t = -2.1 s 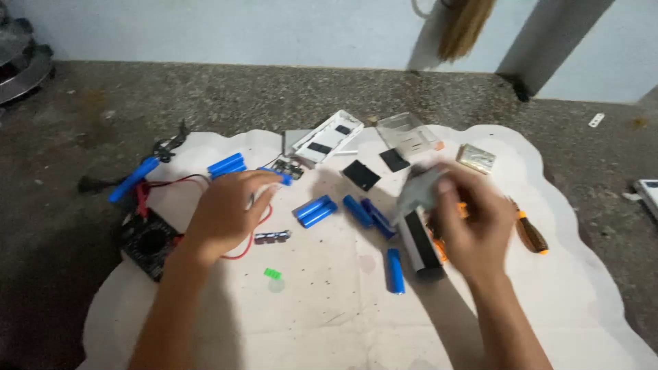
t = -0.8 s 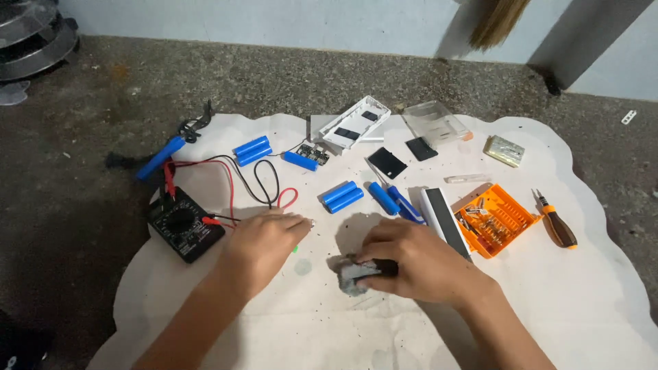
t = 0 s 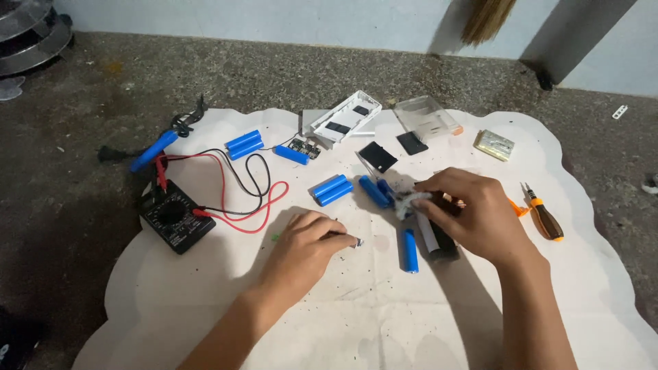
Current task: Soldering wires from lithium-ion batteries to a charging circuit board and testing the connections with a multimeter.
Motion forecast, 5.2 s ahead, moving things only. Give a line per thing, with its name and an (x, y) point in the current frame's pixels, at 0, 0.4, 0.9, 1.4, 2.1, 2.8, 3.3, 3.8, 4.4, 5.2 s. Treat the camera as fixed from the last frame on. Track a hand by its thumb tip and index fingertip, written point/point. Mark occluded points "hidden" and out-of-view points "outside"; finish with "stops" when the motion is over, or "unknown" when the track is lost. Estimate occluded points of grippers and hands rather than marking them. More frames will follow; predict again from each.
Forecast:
gray cloth: (413, 199) (429, 187) (434, 184) stops
red multimeter probe: (161, 173) (161, 173) (158, 164) (181, 111) (372, 206) (369, 204) (367, 204) (366, 205) (365, 205) (369, 213)
black multimeter probe: hidden hidden hidden hidden (330, 199) (335, 202) (332, 200) (328, 198) (332, 201) (329, 219)
left hand: (337, 240)/(350, 243) (313, 242)/(349, 259) (180, 158)/(131, 158) (179, 97)/(176, 107) (334, 193)/(338, 195) (347, 200)/(343, 205) (344, 199)/(342, 207) (336, 193)/(338, 204) (340, 191)/(339, 199) (344, 239)/(339, 230)
right hand: (419, 204)/(416, 191) (428, 192)/(422, 161) (419, 183)/(408, 166) (402, 185)/(400, 162) (368, 199)/(366, 205) (358, 205)/(363, 206) (360, 200)/(359, 207) (358, 201)/(359, 209) (354, 207)/(359, 207) (360, 220)/(355, 217)

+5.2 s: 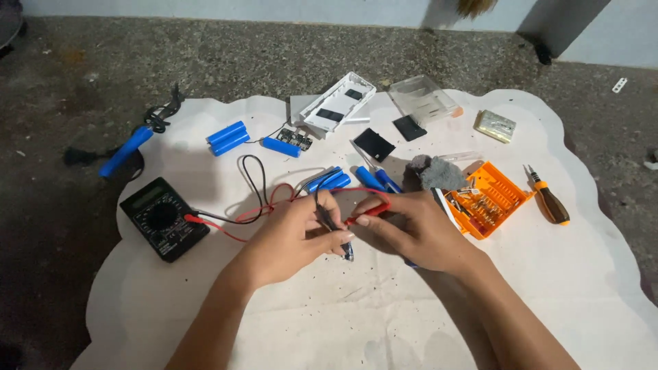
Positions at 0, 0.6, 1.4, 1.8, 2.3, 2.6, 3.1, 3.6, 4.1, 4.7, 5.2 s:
narrow USB charging circuit board: (347, 246) (347, 246) (347, 248) (350, 238) (351, 235) (349, 236) (349, 232) (350, 229) stops
red multimeter probe: (370, 212) (369, 212) (371, 214) (374, 211) (375, 210) (369, 218) (365, 207) (364, 200) (365, 203) stops
black multimeter probe: (326, 218) (317, 214) (331, 223) (330, 220) (323, 213) (317, 211) (320, 203) (322, 191) stops
left hand: (343, 240)/(337, 229) (328, 230)/(327, 221) (347, 243)/(345, 236) (346, 238)/(345, 231) (340, 226)/(337, 220) (333, 223)/(330, 217) (336, 218)/(331, 210) (343, 212)/(333, 197) (336, 214)/(333, 207) (337, 209)/(333, 205) (342, 208)/(337, 204)
right hand: (361, 219)/(354, 215) (361, 220)/(354, 213) (366, 221)/(372, 221) (367, 217)/(371, 216) (369, 218)/(372, 217) (356, 224)/(353, 220) (354, 218)/(355, 213) (358, 205)/(362, 207) (358, 209)/(363, 210) (354, 215)/(352, 211) (354, 218)/(354, 212)

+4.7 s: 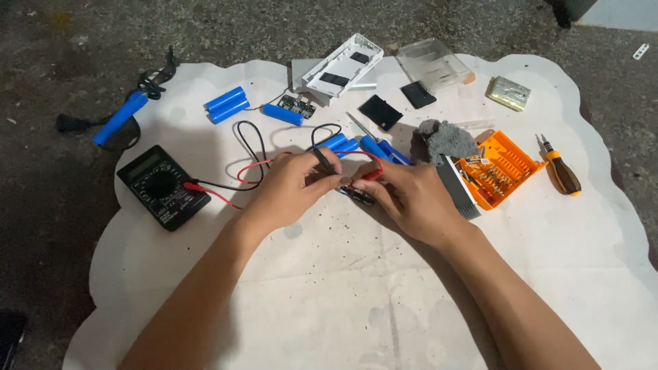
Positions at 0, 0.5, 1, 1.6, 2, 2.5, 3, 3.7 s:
red multimeter probe: (369, 176) (371, 177) (370, 174) (374, 173) (389, 168) (381, 168) stops
black multimeter probe: (325, 163) (329, 164) (327, 163) (330, 164) (319, 189) stops
blue soldering iron: (135, 102) (135, 102) (135, 102) (135, 102) (135, 102) (137, 105) outside (363, 120)
left hand: (341, 178)/(338, 174) (347, 177)/(342, 173) (347, 178)/(341, 169) (348, 179)/(341, 172) (287, 169)/(286, 177) (142, 115)/(122, 102) (130, 16)/outside (350, 145)/(360, 85)
right hand: (360, 183)/(357, 180) (360, 186)/(359, 181) (363, 178)/(362, 176) (361, 179)/(363, 176) (384, 159)/(380, 133) (390, 159)/(390, 138) (410, 152)/(413, 122) (486, 138)/(454, 156)

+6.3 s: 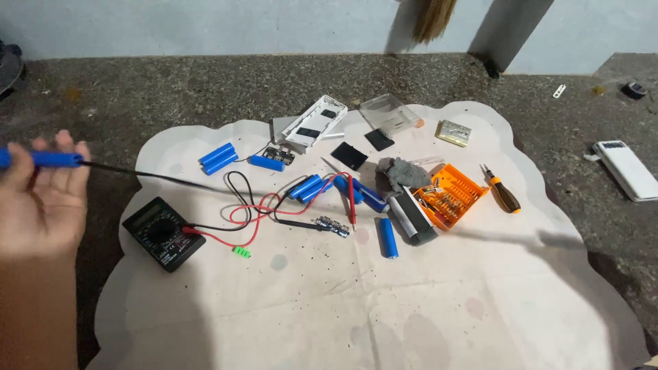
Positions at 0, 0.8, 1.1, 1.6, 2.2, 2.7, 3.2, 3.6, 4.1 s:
black multimeter probe: (299, 223) (299, 223) (299, 223) (304, 224) (310, 225) (314, 224) (317, 225) stops
blue soldering iron: (8, 158) (351, 279) (451, 307) (430, 216) (432, 203) (428, 199) (434, 194) (430, 200) (412, 209)
left hand: (15, 150)/(32, 149) (350, 267)/(350, 255) (468, 319)/(468, 312) (327, 220)/(329, 216) (330, 228)/(325, 213) (325, 218)/(322, 215) (329, 223)/(331, 215) (329, 228)/(329, 220) (329, 228)/(331, 221)

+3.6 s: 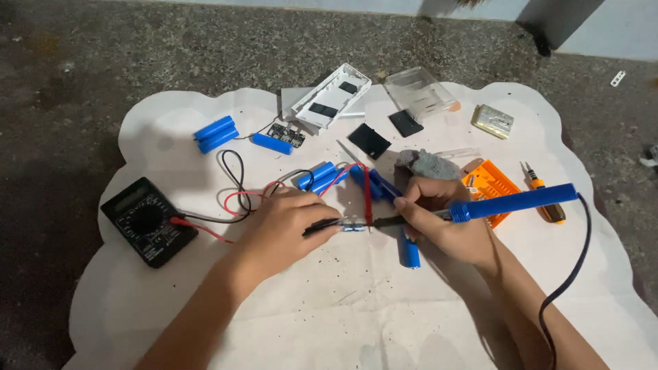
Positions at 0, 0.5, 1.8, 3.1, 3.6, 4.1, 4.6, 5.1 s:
black multimeter probe: (321, 225) (324, 229) hidden (337, 202) (339, 204) (316, 206) (326, 205) (325, 204)
blue soldering iron: (466, 212) (442, 220) (439, 232) (436, 238) (435, 237) (432, 230) (431, 232) (478, 201)
left hand: (338, 229)/(339, 220) (339, 229)/(341, 222) (334, 221)/(339, 210) (353, 208)/(335, 178) (340, 214)/(308, 143) (316, 212)/(283, 152) (340, 216)/(336, 202) (332, 212)/(330, 204)
right hand: (395, 204)/(400, 224) (385, 204)/(393, 229) (383, 214)/(394, 235) (379, 218)/(389, 238) (381, 219)/(391, 238) (375, 217)/(389, 237) (373, 228)/(377, 228) (461, 177)/(417, 198)

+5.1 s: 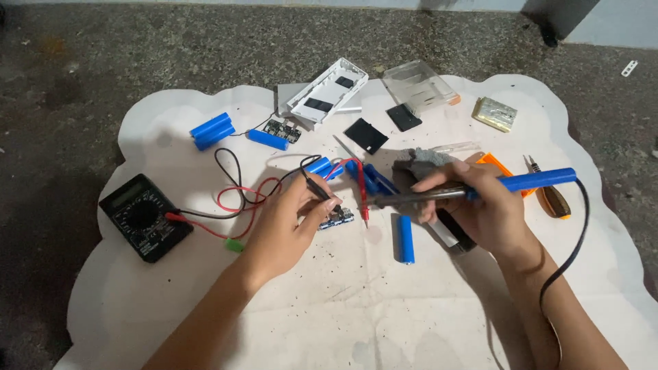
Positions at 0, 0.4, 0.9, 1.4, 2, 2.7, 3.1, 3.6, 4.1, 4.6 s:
black multimeter probe: (322, 193) (307, 192) (308, 219) (320, 212) (324, 214) (318, 204) (305, 208) (306, 217) (315, 218) (313, 220)
blue soldering iron: (478, 189) (484, 191) (463, 199) (459, 200) (452, 196) (453, 194) (444, 199) (438, 205) stops
left hand: (329, 202)/(327, 194) (319, 198)/(329, 202) (353, 222)/(352, 206) (345, 211)/(345, 201) (335, 208)/(338, 220) (334, 205)/(335, 215) (335, 208)/(334, 209) (348, 220)/(353, 203) (350, 211)/(356, 198) (349, 213)/(354, 202)
right hand: (461, 165)/(416, 187) (469, 173)/(427, 191) (446, 183)/(406, 196) (434, 192)/(399, 196) (425, 185)/(393, 197) (428, 178)/(399, 193) (431, 200)/(418, 194) (411, 221)/(406, 207) (413, 225)/(412, 212) (415, 226)/(410, 212)

